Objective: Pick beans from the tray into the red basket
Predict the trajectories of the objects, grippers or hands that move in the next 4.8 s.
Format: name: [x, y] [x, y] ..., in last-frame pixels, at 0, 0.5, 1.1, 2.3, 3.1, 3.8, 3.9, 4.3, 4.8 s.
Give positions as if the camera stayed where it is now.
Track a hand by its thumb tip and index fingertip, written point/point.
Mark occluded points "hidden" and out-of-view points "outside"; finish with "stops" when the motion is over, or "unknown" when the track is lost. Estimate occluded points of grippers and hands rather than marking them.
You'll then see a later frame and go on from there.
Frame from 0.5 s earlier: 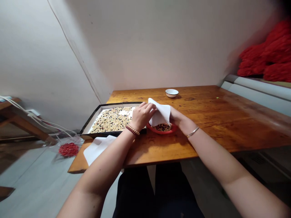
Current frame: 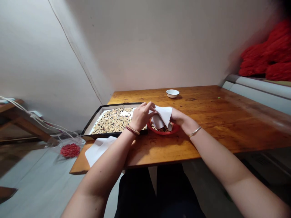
white wiping cloth: [162, 116] [162, 121] [161, 117] [168, 109] [165, 111] [163, 113] [163, 113] [161, 114] [159, 116]
left hand: [157, 112]/[154, 108] [158, 116]/[154, 108] [148, 110]/[146, 109] [143, 118]/[142, 120] [141, 118]/[142, 120] [141, 117]/[141, 120] [139, 115]/[140, 118] [156, 114]/[157, 114] [155, 111]/[153, 113]
right hand: [156, 112]/[158, 113] [156, 117]/[157, 117] [156, 114]/[156, 114] [164, 101]/[163, 102] [160, 103]/[161, 104] unknown

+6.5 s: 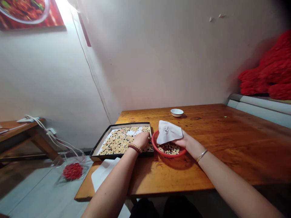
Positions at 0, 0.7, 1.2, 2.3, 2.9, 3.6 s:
white wiping cloth: [168, 132] [167, 132] hidden [165, 142] [164, 136] [165, 133]
left hand: [148, 138]/[149, 139] [152, 130]/[152, 131] [144, 136]/[146, 137] [162, 139]/[158, 135] [147, 135]/[144, 135] [148, 138]/[147, 140]

